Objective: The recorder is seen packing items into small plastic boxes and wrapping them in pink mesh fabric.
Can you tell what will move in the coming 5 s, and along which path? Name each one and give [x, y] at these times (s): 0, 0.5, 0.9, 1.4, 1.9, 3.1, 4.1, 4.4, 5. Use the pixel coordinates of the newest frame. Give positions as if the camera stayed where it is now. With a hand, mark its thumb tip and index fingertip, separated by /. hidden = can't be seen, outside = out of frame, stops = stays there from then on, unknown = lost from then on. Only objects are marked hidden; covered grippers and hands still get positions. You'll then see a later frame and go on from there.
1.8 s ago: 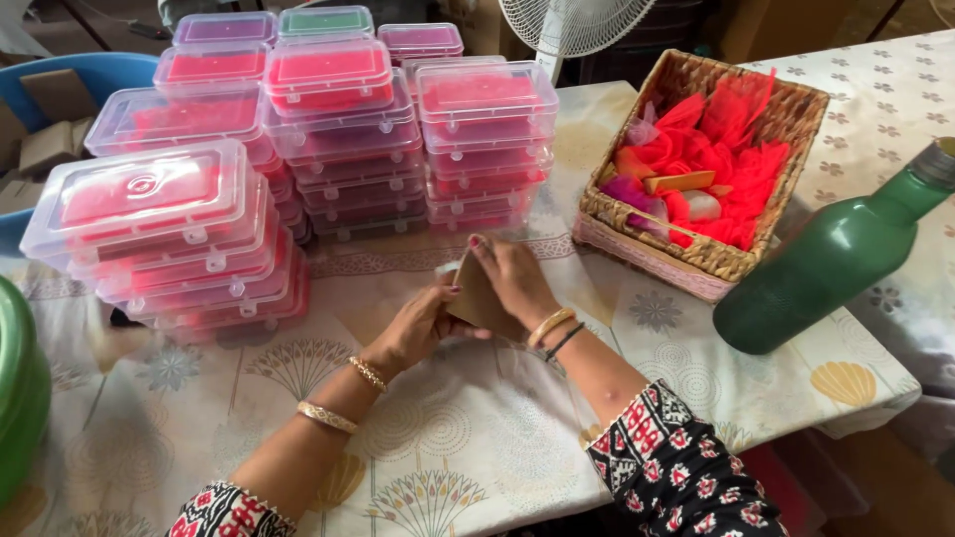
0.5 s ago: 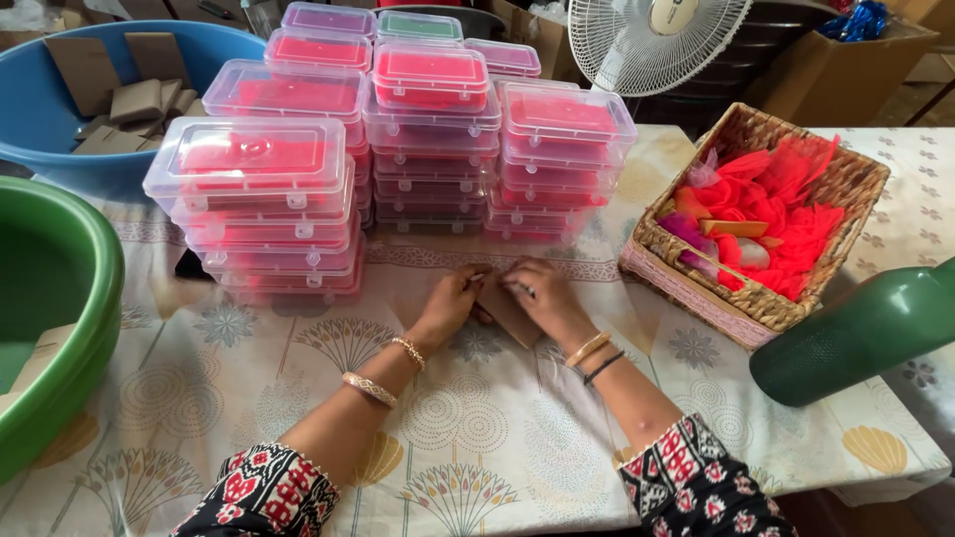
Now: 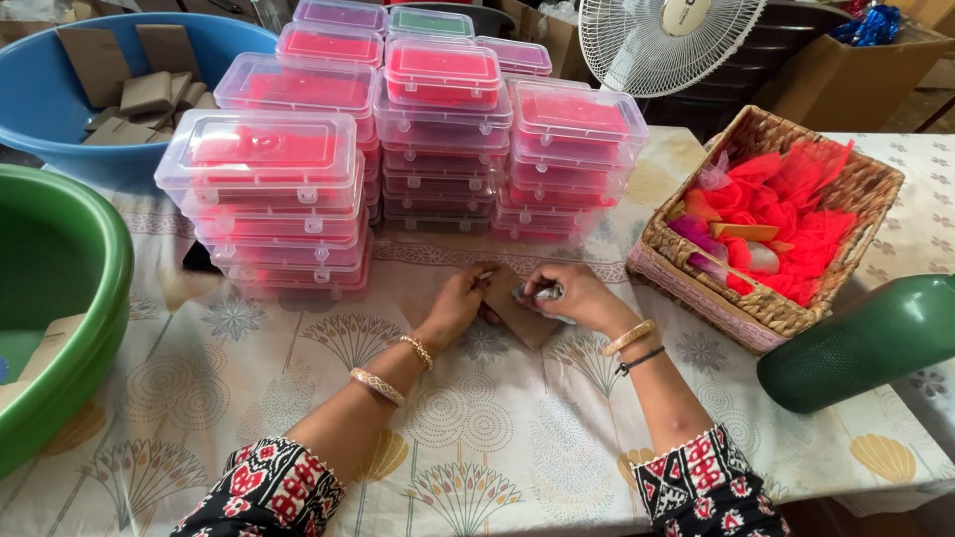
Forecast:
brown rectangular block: [519, 307] [521, 305] [521, 309] [508, 306] [531, 321] [524, 305] [526, 302] [519, 292] [543, 310]
small patterned cloth: [548, 297] [575, 316] [584, 329] [502, 299] [535, 303] [529, 319] [542, 318] [555, 302] [561, 292]
left hand: [487, 285]/[501, 267] [493, 279]/[503, 266] [491, 285]/[504, 266] [488, 289]/[497, 277] [517, 292]/[521, 276] [537, 299]/[523, 260] [538, 309]/[532, 257] [528, 272]/[510, 225] [568, 328]/[542, 256]
right hand: [532, 305]/[527, 293] [550, 308]/[544, 301] [551, 319]/[548, 309] [503, 296]/[488, 259] [527, 255]/[531, 265] [539, 283]/[510, 282] [505, 318]/[509, 285] [557, 279]/[538, 262] [560, 274]/[537, 262]

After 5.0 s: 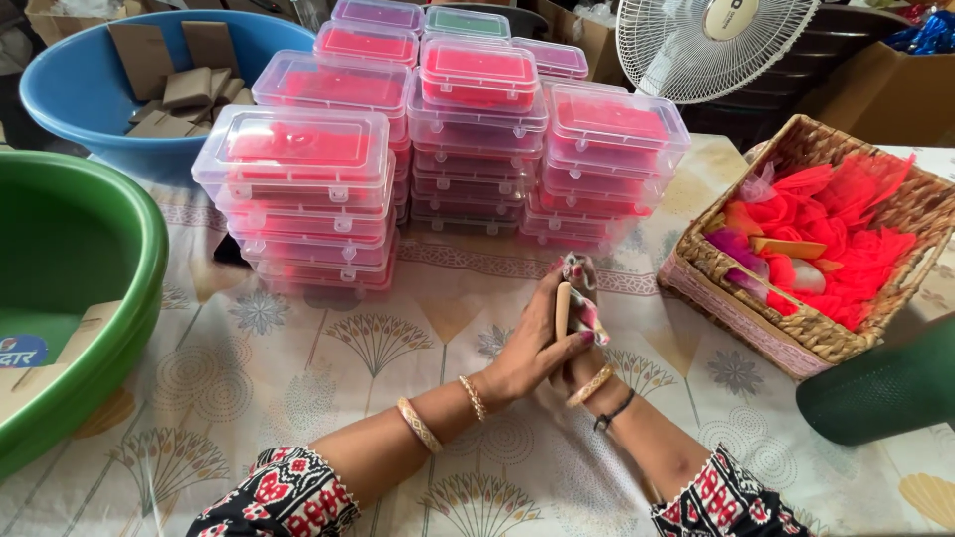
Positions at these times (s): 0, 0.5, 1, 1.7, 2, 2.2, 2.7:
brown rectangular block: [563, 316] [530, 305] [515, 321] [515, 309] [549, 307] stops
small patterned cloth: [582, 298] [574, 284] [528, 295] [561, 343] [580, 292] [578, 318] [590, 355]
left hand: [588, 336]/[564, 261] [526, 285]/[523, 253] [498, 293]/[517, 268] [503, 287]/[515, 271] [560, 329]/[580, 279] [547, 328]/[573, 294] [568, 369]/[607, 346]
right hand: [581, 281]/[558, 267] [568, 270]/[582, 251] [540, 315]/[532, 291] [547, 352]/[536, 341] [563, 299]/[571, 268] [568, 346]/[587, 288] outside

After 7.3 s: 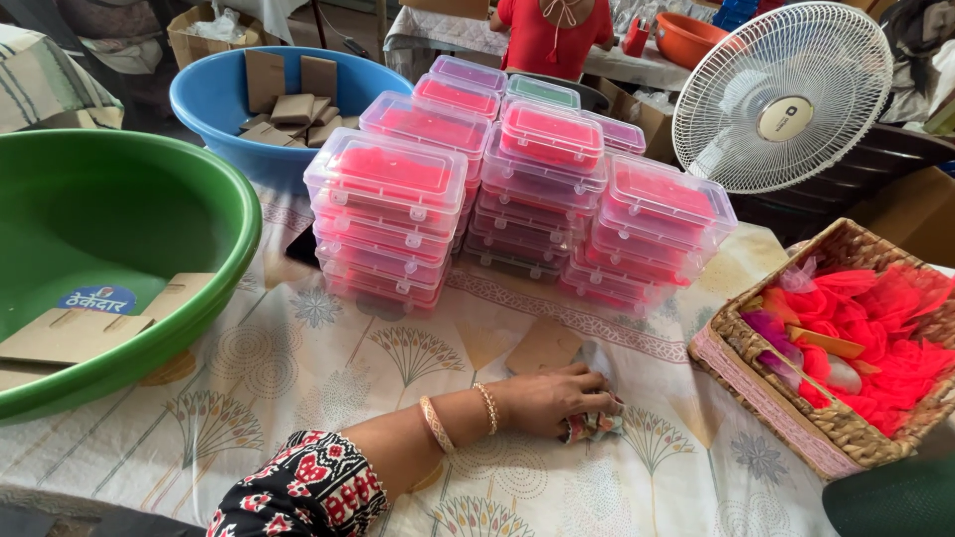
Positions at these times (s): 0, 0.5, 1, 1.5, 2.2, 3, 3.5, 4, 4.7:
small patterned cloth: [592, 422] [593, 421] [596, 425] [593, 419] [600, 420] [605, 425] [608, 423] [607, 421] [588, 360]
bunch of red-pink mesh fabric: hidden hidden hidden hidden [858, 466] [828, 376] hidden hidden hidden
left hand: [574, 431]/[618, 413] [571, 429]/[619, 411] [575, 434]/[622, 415] [580, 425]/[621, 408] [585, 426]/[630, 408] [581, 432]/[632, 414] [581, 429]/[635, 411] [584, 425]/[633, 407] [585, 353]/[596, 349]

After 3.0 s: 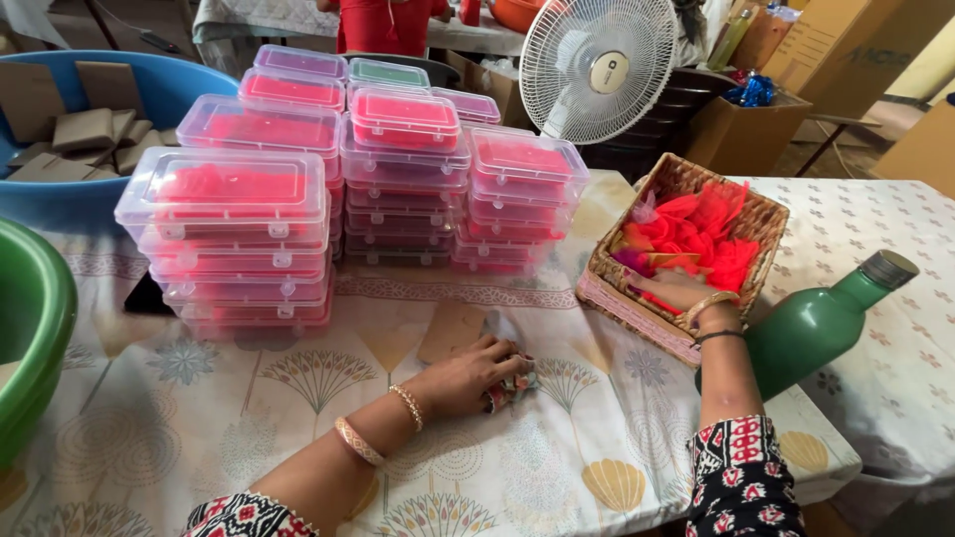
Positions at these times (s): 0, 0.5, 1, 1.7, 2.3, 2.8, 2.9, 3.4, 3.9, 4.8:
brown rectangular block: [451, 331] [451, 331] [451, 331] hidden hidden [468, 319] [468, 325] [476, 320] stops
small patterned cloth: [512, 386] [514, 383] [513, 382] [483, 331] [505, 301] [526, 290] [490, 295] [486, 299] [481, 326] [472, 345]
left hand: [492, 399]/[532, 369] [492, 397]/[534, 365] [494, 392]/[532, 361] [478, 325]/[489, 319] [499, 355]/[487, 316] [482, 352]/[454, 292] [483, 345]/[459, 293] [480, 348]/[469, 278] [482, 350]/[462, 284] [474, 342]/[470, 289]
right hand: [629, 281]/[652, 276] [630, 277]/[657, 301] [633, 274]/[657, 275] [494, 338]/[457, 301] [513, 318]/[497, 294] [527, 304]/[534, 272] [497, 313]/[496, 292] [503, 318]/[491, 308] [506, 332]/[499, 319] [486, 347]/[480, 340]

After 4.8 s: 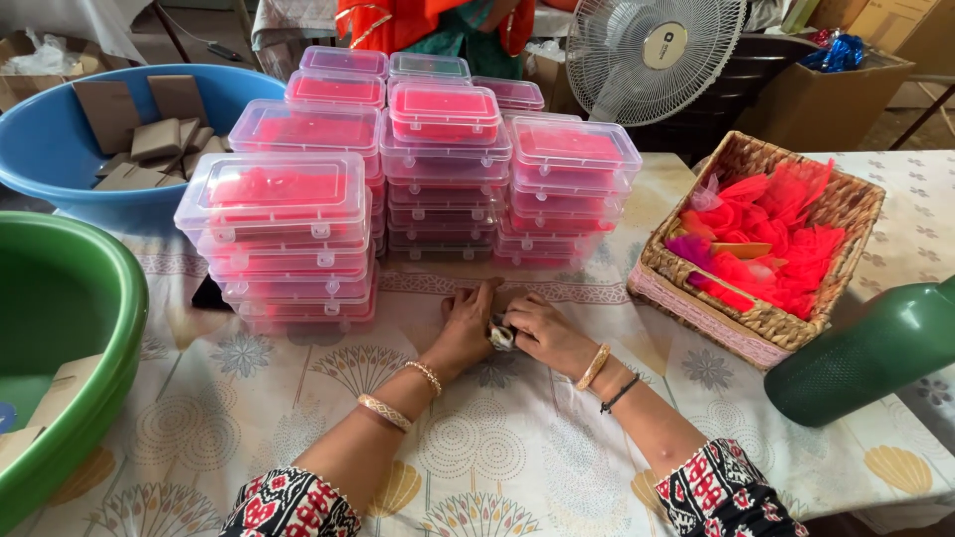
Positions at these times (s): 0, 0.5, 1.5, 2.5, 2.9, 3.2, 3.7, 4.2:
brown rectangular block: [504, 310] [507, 308] [494, 317] [525, 322] [517, 318] [526, 319] [505, 321] [513, 313]
small patterned cloth: [501, 336] [508, 337] [492, 340] [536, 297] [523, 288] [537, 290] [504, 293] [568, 314]
left hand: [504, 332]/[500, 279] [508, 338]/[501, 284] [502, 346]/[497, 280] [512, 353]/[519, 291] [508, 350]/[512, 288] [511, 352]/[516, 292] [508, 347]/[497, 297] [500, 334]/[491, 299]
right hand: [516, 338]/[509, 330] [523, 334]/[518, 327] [500, 334]/[499, 321] [541, 287]/[538, 288] [522, 296]/[521, 303] [539, 280]/[552, 299] [527, 307]/[530, 298] [562, 318]/[566, 308]

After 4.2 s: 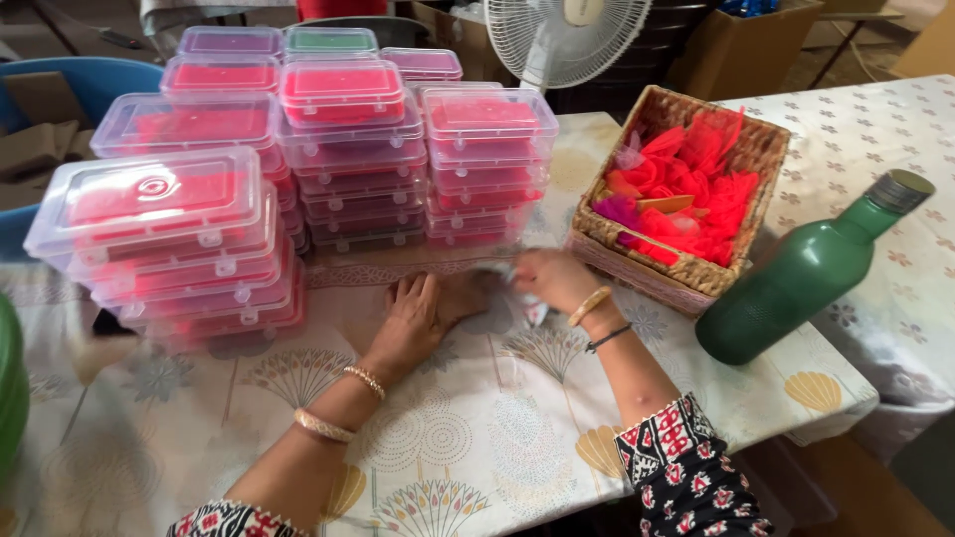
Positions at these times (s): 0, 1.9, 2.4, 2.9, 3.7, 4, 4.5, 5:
small patterned cloth: [518, 289] [475, 294] [486, 275] [505, 280] [503, 269] [470, 350] [430, 362] [437, 337]
brown rectangular block: hidden outside hidden hidden [458, 347] [442, 353] [428, 362] [445, 357]
left hand: [452, 318]/[439, 284] outside unknown
right hand: [512, 294]/[516, 284] [502, 298]/[497, 282] [502, 276]/[502, 268] [512, 281]/[507, 254] [509, 272]/[499, 258] [474, 353]/[460, 343] [433, 360]/[433, 352] [439, 350]/[426, 336]

